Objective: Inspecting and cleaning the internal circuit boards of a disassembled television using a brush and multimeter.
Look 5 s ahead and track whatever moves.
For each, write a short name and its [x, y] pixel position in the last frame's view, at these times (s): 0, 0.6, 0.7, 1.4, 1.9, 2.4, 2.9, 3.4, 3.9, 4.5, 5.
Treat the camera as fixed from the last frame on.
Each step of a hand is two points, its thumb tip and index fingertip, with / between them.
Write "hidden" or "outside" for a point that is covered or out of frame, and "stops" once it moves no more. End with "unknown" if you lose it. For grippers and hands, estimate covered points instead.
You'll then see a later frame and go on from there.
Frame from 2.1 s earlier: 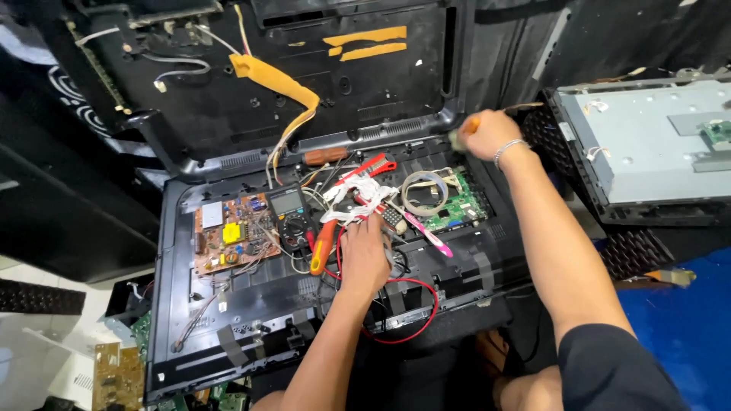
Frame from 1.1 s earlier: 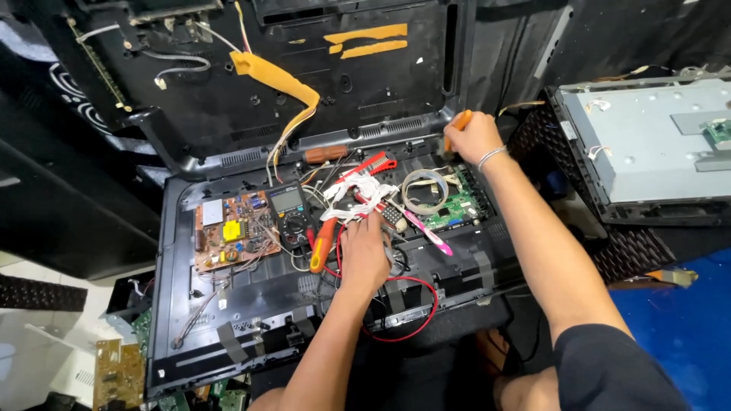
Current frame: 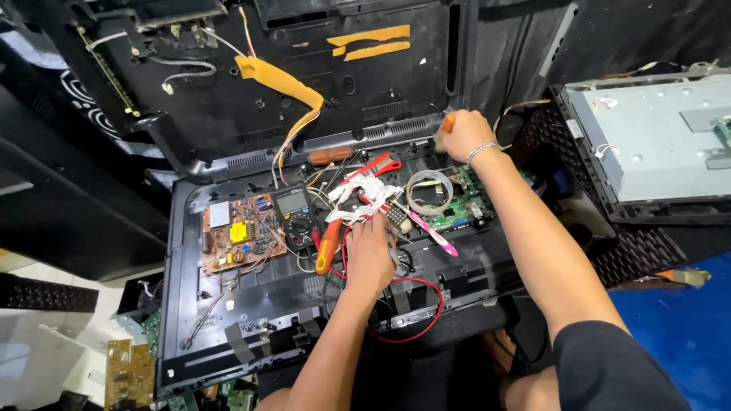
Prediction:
orange-handled paintbrush: [445, 128] [436, 135] [434, 136] [417, 140] [412, 142] [420, 132] [418, 132] [425, 130] [426, 131] [456, 123] [470, 133]
right hand: [444, 133]/[443, 133] [436, 143]/[435, 144] [432, 144]/[433, 145] [415, 150]/[415, 150] [407, 150]/[412, 147] [415, 132]/[422, 135] [415, 131]/[414, 131] [421, 135]/[424, 134] [422, 141]/[425, 142] [457, 131]/[461, 129] [469, 129]/[466, 130]

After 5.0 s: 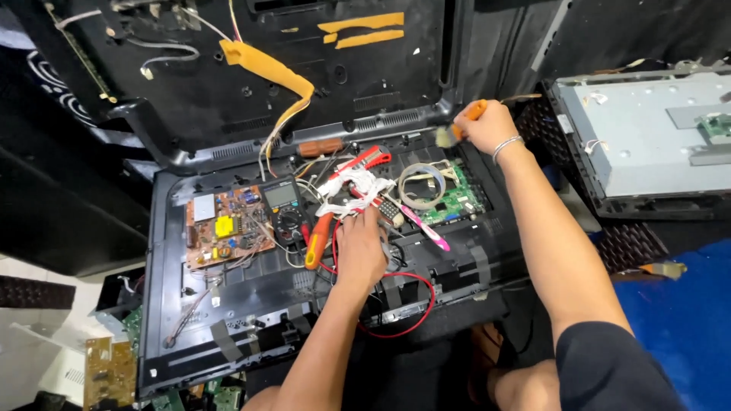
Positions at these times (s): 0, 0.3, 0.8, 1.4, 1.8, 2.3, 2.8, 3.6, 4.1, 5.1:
orange-handled paintbrush: [461, 124] [467, 118] [502, 156] [518, 192] [546, 195] [497, 231] [512, 194] [446, 196] stops
grey multimeter probe with black lead: hidden hidden hidden hidden hidden hidden [360, 217] [350, 219] [335, 214] [388, 236]
grey multimeter probe with red lead: hidden hidden hidden hidden hidden hidden hidden [412, 231] [433, 160] [474, 195]
left hand: [382, 235]/[379, 223] [382, 234]/[378, 222] [380, 233]/[377, 220] [381, 229]/[373, 215] [384, 229]/[378, 217] [385, 222]/[375, 214] [377, 215]/[372, 209] [392, 215]/[397, 204] [358, 196]/[372, 178] [404, 231]/[401, 197]
right hand: [460, 120]/[457, 122] [463, 118]/[460, 119] [493, 153]/[497, 158] [511, 194]/[516, 195] [536, 194]/[534, 192] [491, 225]/[487, 217] [524, 164]/[520, 178] [420, 210]/[413, 186] [455, 183]/[453, 176] [443, 199]/[439, 193]

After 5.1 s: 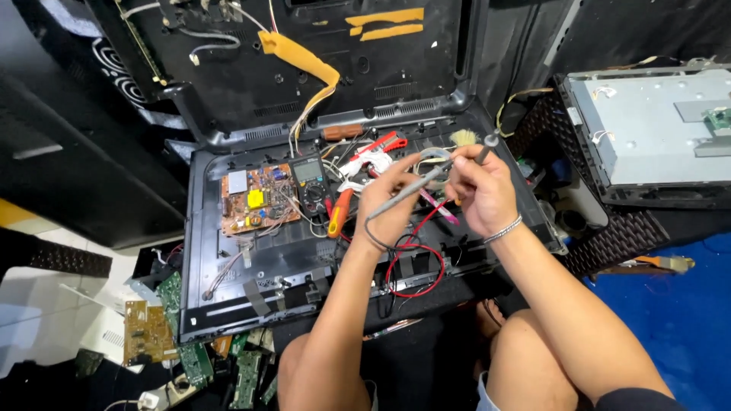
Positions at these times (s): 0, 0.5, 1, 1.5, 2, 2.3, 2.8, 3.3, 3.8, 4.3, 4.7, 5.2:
file with red and yellow handle: [340, 209] [340, 209] [340, 209] [340, 209] [340, 209] [340, 209] [340, 209] [327, 218] [339, 203] [397, 191] [416, 168] [407, 169]
grey multimeter probe with black lead: [407, 192] [432, 186] [419, 182] [358, 164] [353, 168] [345, 161] [312, 158] [318, 162] [284, 175] [348, 181] [385, 206] [377, 188]
grey multimeter probe with red lead: [482, 154] [461, 159] [448, 145] [430, 177] [436, 190] [422, 197] [419, 186] [405, 183] [405, 183] hidden hidden hidden
left hand: [421, 188]/[419, 158] [428, 198]/[428, 178] [420, 192]/[419, 170] [356, 174]/[361, 167] [352, 178]/[354, 171] [342, 173]/[344, 167] [310, 169]/[313, 166] [320, 172]/[321, 166] [280, 174]/[285, 168] [337, 171]/[347, 163] [377, 167]/[380, 160] [385, 169]/[388, 163]
right hand: [455, 159]/[452, 153] [443, 167]/[441, 167] [458, 155]/[449, 160] [429, 177]/[430, 165] [442, 182]/[436, 177] [432, 210]/[437, 202] [428, 193]/[432, 188] [342, 216]/[336, 206] [336, 210]/[344, 189] [411, 200]/[401, 160] [418, 178]/[415, 159] [407, 175]/[405, 162]

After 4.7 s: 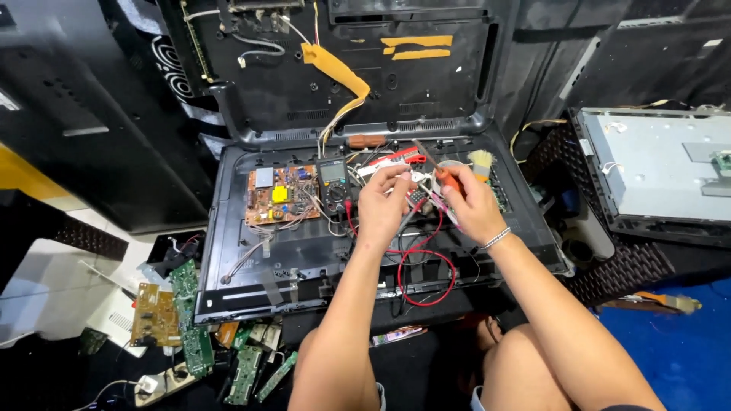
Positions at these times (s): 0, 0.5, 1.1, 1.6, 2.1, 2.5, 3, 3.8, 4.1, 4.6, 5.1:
file with red and yellow handle: [445, 178] [439, 178] [464, 179] [452, 180] [448, 177] [442, 177] [462, 168] [453, 176] [476, 174] [458, 174] [451, 177]
grey multimeter probe with black lead: [409, 213] [403, 196] [416, 216] [423, 203] [424, 203] [424, 204] [421, 199] [434, 205] [418, 199] [433, 202] [433, 203]
left hand: [405, 176]/[408, 170] [413, 179]/[416, 173] [406, 176]/[410, 170] [423, 184]/[426, 179] [424, 185]/[426, 180] [421, 184]/[425, 181] [418, 176]/[417, 175] [433, 187]/[440, 187] [408, 171]/[421, 174] [429, 181]/[432, 175] [429, 185]/[435, 189]
right hand: [442, 190]/[440, 173] [433, 187]/[431, 174] [456, 187]/[460, 176] [440, 186]/[437, 168] [440, 183]/[432, 169] [434, 184]/[430, 168] [455, 181]/[454, 168] [446, 177]/[444, 174] [470, 179]/[469, 177] [451, 176]/[447, 173] [444, 179]/[442, 174]

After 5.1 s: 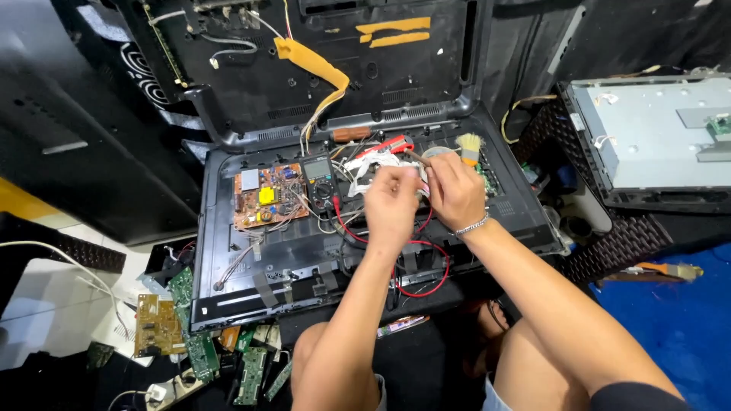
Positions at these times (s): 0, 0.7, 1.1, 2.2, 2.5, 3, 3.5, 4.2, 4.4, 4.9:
file with red and yellow handle: [428, 166] [443, 165] [436, 165] [437, 162] [433, 166] [434, 165] [425, 183] [376, 189] [387, 230] [416, 258]
grey multimeter probe with black lead: [417, 192] [421, 191] [426, 193] [422, 191] [422, 191] [423, 194] [418, 203] [451, 194] [487, 163] [448, 198]
left hand: [411, 174]/[417, 177] [420, 173]/[421, 170] [428, 177]/[428, 171] [421, 175]/[420, 170] [421, 174]/[421, 170] [420, 174]/[422, 171] [421, 170]/[424, 163] [342, 148]/[348, 145] [393, 169]/[397, 168] [428, 198]/[430, 191]
right hand: [426, 167]/[424, 162] [443, 164]/[437, 160] [434, 166]/[432, 162] [438, 165]/[435, 160] [432, 167]/[429, 162] [436, 166]/[433, 160] [425, 184]/[420, 182] [460, 170]/[454, 171] [494, 157]/[479, 147] [448, 195]/[442, 190]

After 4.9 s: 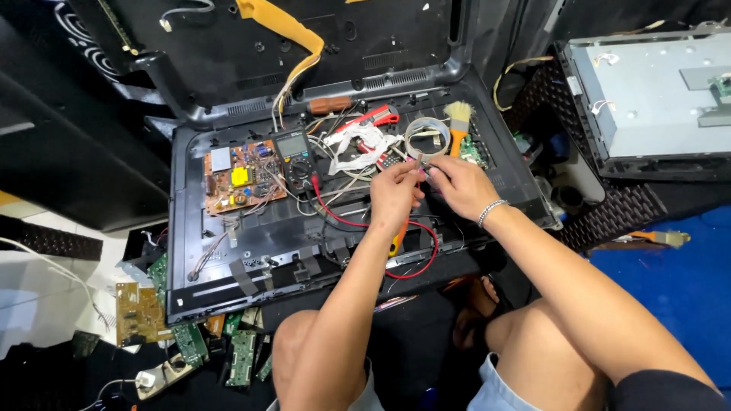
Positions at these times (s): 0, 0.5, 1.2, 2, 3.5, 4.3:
right hand: [434, 171]/[428, 165] [432, 172]/[430, 166] [431, 174]/[430, 167] [430, 174]/[431, 169] [432, 165]/[438, 164] [435, 163]/[445, 167]

